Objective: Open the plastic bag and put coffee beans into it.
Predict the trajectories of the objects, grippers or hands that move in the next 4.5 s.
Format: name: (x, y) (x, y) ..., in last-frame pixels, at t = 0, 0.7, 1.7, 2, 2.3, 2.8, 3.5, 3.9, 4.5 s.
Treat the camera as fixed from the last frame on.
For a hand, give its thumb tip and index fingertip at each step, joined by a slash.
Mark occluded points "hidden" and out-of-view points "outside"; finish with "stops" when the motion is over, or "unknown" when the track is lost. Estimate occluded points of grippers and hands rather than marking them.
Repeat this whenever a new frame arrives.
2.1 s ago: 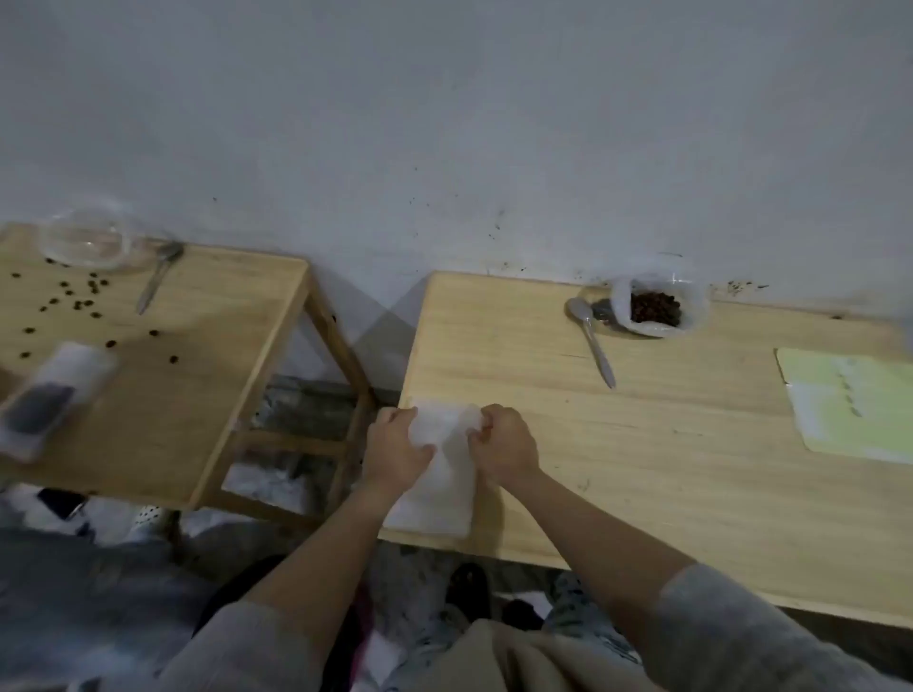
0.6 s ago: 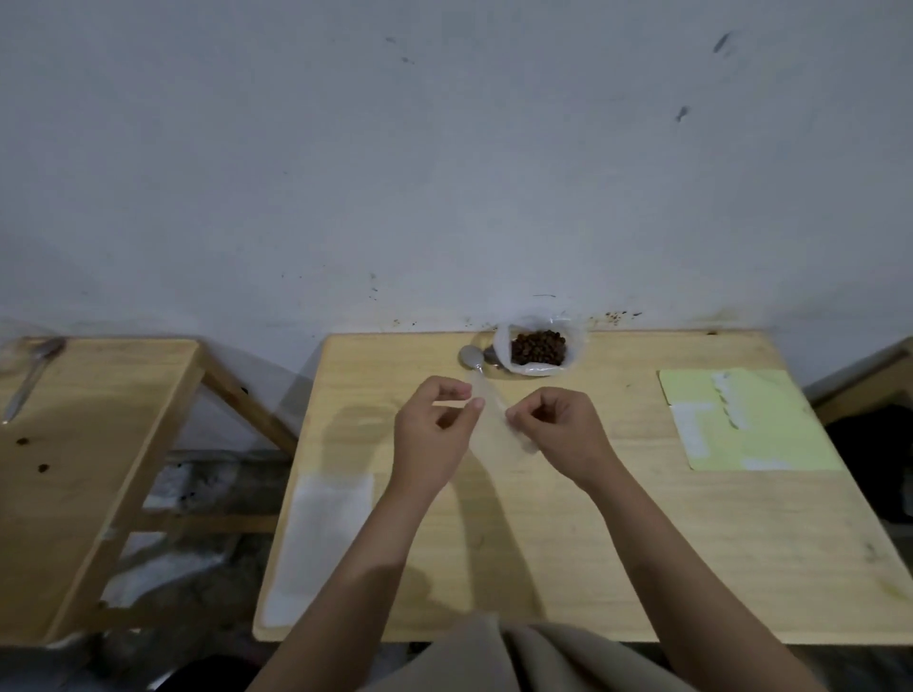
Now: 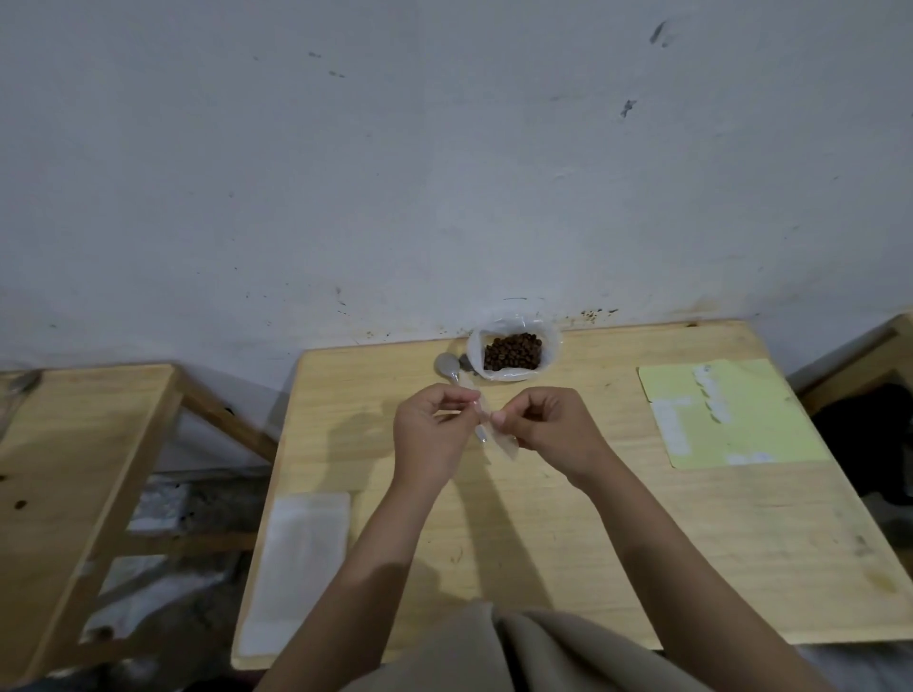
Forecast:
clear plastic zip bag: (494, 425) (503, 425) (462, 416) (426, 433) (408, 449) (417, 440) (472, 412) (468, 413) (485, 407)
metal spoon: (458, 382) (458, 382) (458, 382) (458, 382) (458, 387) (480, 396) (551, 349) (552, 365) (555, 359)
left hand: (476, 409)/(477, 400) (480, 444)/(490, 430) (518, 445)/(438, 353) (471, 445)/(396, 383) (451, 461)/(369, 405) (456, 451)/(380, 401) (514, 426)/(451, 364) (507, 426)/(444, 366) (526, 408)/(474, 353)
right hand: (491, 417)/(502, 426) (525, 397)/(516, 396) (474, 419)/(470, 384) (477, 386)/(478, 392) (470, 419)/(477, 420) (495, 393)/(491, 397) (571, 334)/(564, 346) (587, 355)/(569, 364) (602, 340)/(585, 350)

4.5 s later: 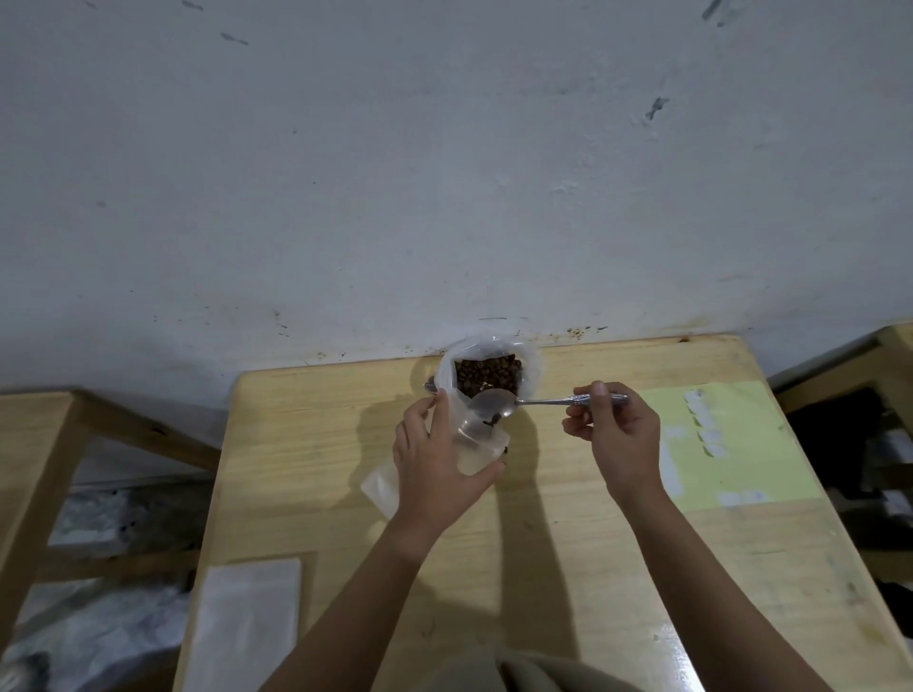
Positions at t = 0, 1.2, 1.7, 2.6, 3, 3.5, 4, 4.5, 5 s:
clear plastic zip bag: (459, 459) (450, 462) (456, 462) (450, 462) (452, 461) (450, 448) (462, 457) (469, 518) (442, 590)
metal spoon: (542, 402) (532, 395) (537, 377) (531, 401) (531, 386) (512, 388) (500, 397) stops
left hand: (507, 461)/(446, 391) (490, 463)/(432, 390) (499, 467)/(437, 396) (490, 466)/(431, 394) (493, 467)/(433, 393) (492, 453)/(413, 382) (501, 459)/(414, 384) (431, 477)/(421, 468) (394, 527)/(393, 552)
right hand: (598, 385)/(578, 397) (582, 383)/(559, 394) (574, 373)/(558, 378) (580, 388)/(556, 399) (579, 381)/(558, 390) (538, 391)/(535, 393) (508, 445)/(499, 441) (508, 470)/(504, 481) (474, 519)/(475, 537)

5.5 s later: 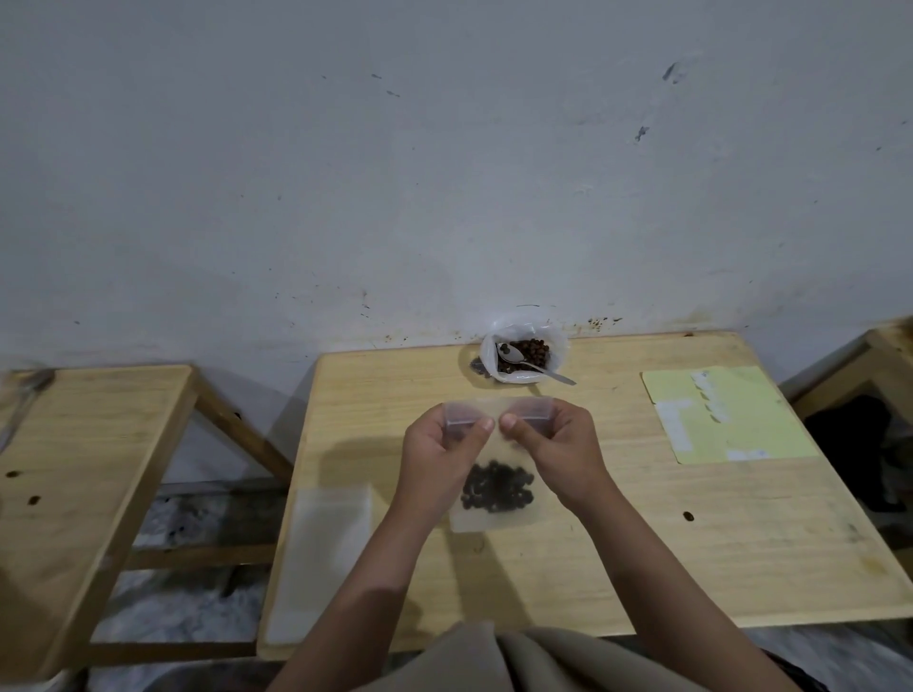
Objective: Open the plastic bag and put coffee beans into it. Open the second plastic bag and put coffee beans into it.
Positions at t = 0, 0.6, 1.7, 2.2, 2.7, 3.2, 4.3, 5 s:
clear plastic zip bag: (496, 465) (529, 476) (606, 504) stops
clear plastic zip bag: hidden hidden hidden (335, 559) (336, 560) (389, 520) (497, 414) (508, 445)
left hand: (489, 422)/(485, 421) (509, 445)/(483, 420) (488, 478)/(479, 457) (326, 571)/(293, 539) (334, 576)/(301, 540) (353, 501)/(354, 468) (483, 409)/(484, 396) (499, 423)/(502, 409)
right hand: (499, 418)/(503, 418) (555, 458)/(560, 450) (534, 483)/(532, 468) (362, 540)/(377, 543) (367, 536)/(365, 534) (423, 506)/(423, 500) (500, 421)/(511, 431) (529, 418)/(516, 415)

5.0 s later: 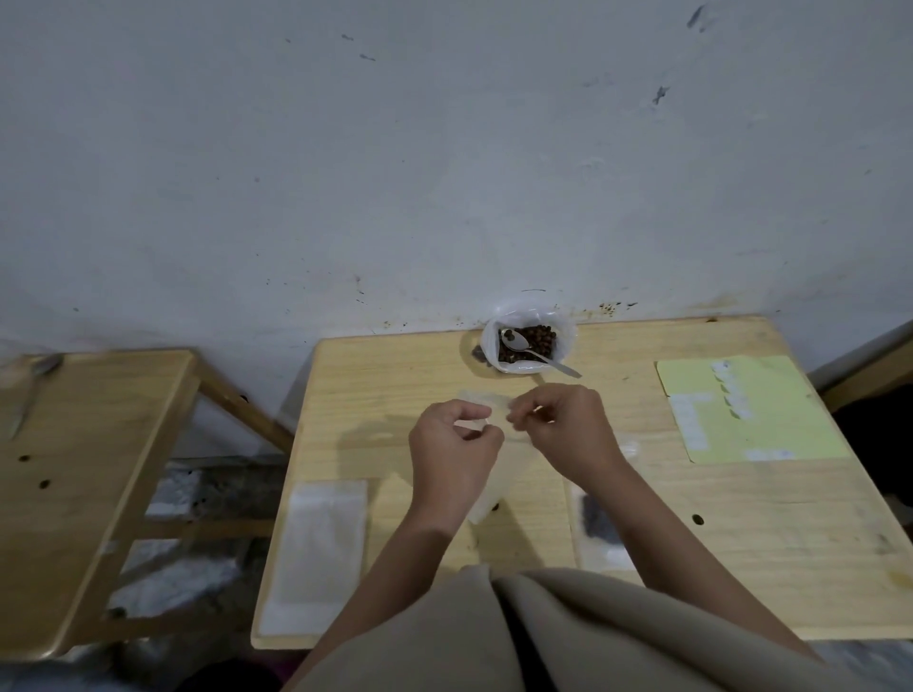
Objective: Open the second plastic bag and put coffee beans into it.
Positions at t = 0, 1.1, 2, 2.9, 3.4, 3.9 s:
clear plastic zip bag: (499, 449) (510, 430) (501, 388) (516, 388) (508, 394) (505, 401)
metal spoon: (538, 355) (538, 355) (537, 348) (565, 340) (566, 349) (580, 342)
left hand: (490, 426)/(492, 411) (549, 471)/(495, 376) (527, 407)/(472, 340) (540, 407)/(504, 339) (533, 406)/(496, 345) (530, 413)/(492, 352)
right hand: (524, 420)/(508, 418) (529, 431)/(543, 407) (557, 364)/(565, 360) (577, 348)/(570, 342) (597, 351)/(578, 351) (614, 341)/(594, 339)

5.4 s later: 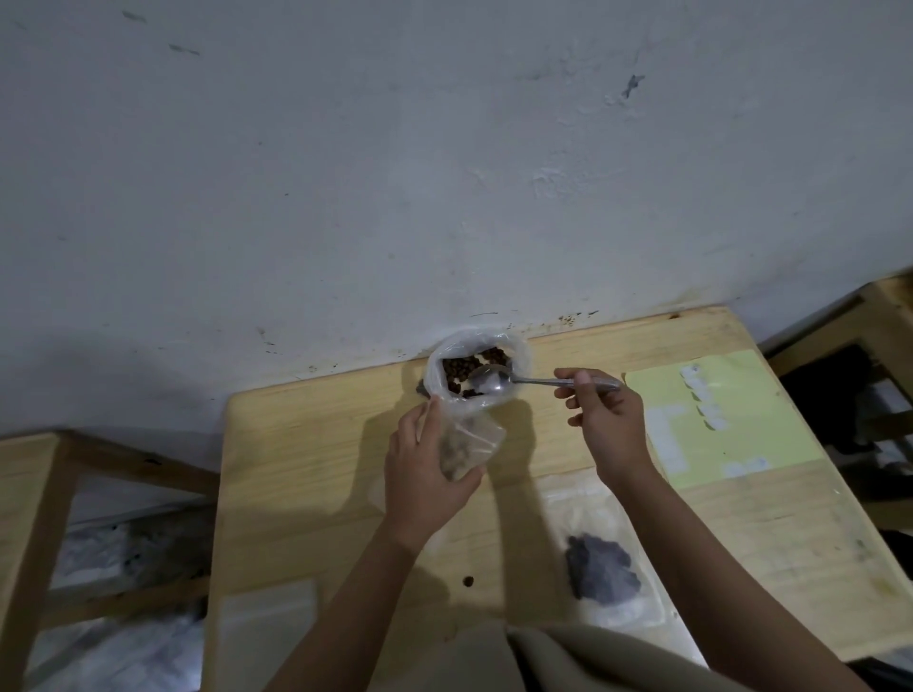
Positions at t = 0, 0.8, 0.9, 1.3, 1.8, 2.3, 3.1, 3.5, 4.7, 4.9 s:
clear plastic zip bag: (456, 452) (460, 443) (459, 444) (452, 448) (454, 440) (465, 437) (577, 578) (598, 597) (619, 578) (613, 566)
metal spoon: (539, 381) (500, 391) (505, 390) (531, 392) (513, 379) (501, 394) stops
left hand: (486, 465)/(438, 395) (485, 462)/(440, 392) (484, 464)/(439, 393) (476, 465)/(428, 396) (482, 453)/(427, 384) (502, 457)/(423, 380) (528, 489)/(526, 482) (546, 500)/(550, 491) (561, 514)/(565, 498) (577, 523)/(556, 486)
right hand: (581, 373)/(558, 375) (526, 387)/(507, 385) (534, 390)/(515, 387) (571, 388)/(551, 388) (543, 375)/(530, 373) (510, 426)/(510, 423) (601, 473)/(601, 497) (619, 492)/(623, 526) (633, 514)/(643, 497) (623, 529)/(636, 516)

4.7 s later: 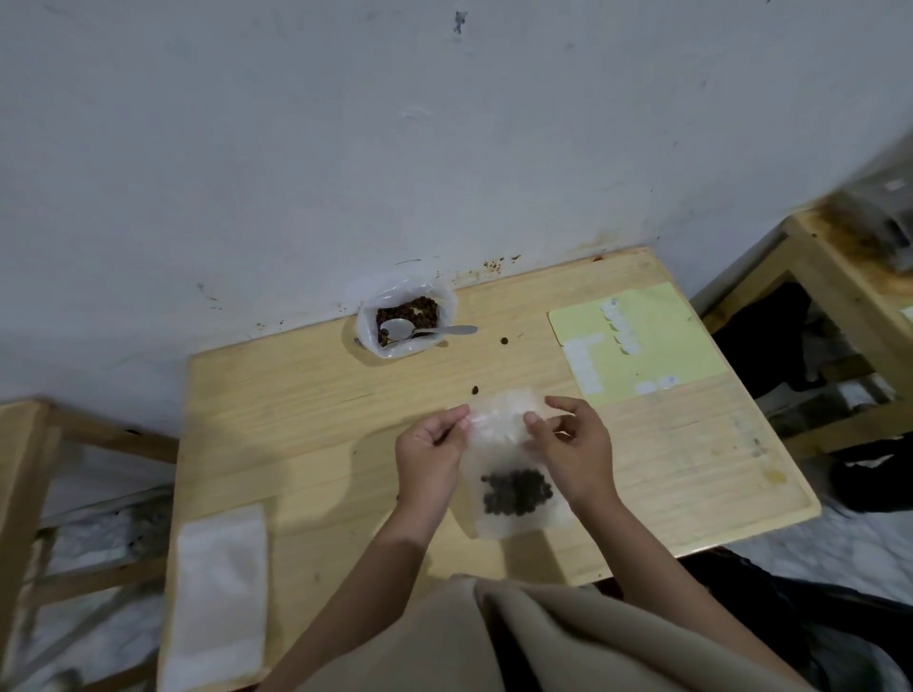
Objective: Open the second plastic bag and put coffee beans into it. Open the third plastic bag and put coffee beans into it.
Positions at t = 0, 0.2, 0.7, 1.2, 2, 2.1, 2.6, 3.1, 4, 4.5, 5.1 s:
clear plastic zip bag: (509, 465) (517, 466) (509, 475) (503, 485) stops
clear plastic zip bag: hidden hidden hidden (235, 585) (229, 590) (226, 589) (231, 505) (324, 389) (383, 406) stops
left hand: (468, 422)/(468, 406) (492, 437)/(476, 408) (448, 441)/(427, 415) (239, 576)/(204, 558) (222, 614)/(217, 574) (220, 611)/(215, 577) (200, 489)/(181, 484) (362, 407)/(346, 402) (378, 411)/(378, 403) (412, 429)/(364, 375) (411, 454)/(331, 375)
right hand: (529, 417)/(541, 403) (531, 438)/(541, 424) (528, 437)/(527, 424) (288, 542)/(292, 521) (248, 536)/(254, 535) (243, 533)/(251, 536) (271, 499)/(270, 509) (359, 434)/(369, 408) (411, 390)/(398, 388) (415, 389)/(405, 385) (402, 409)/(416, 386)

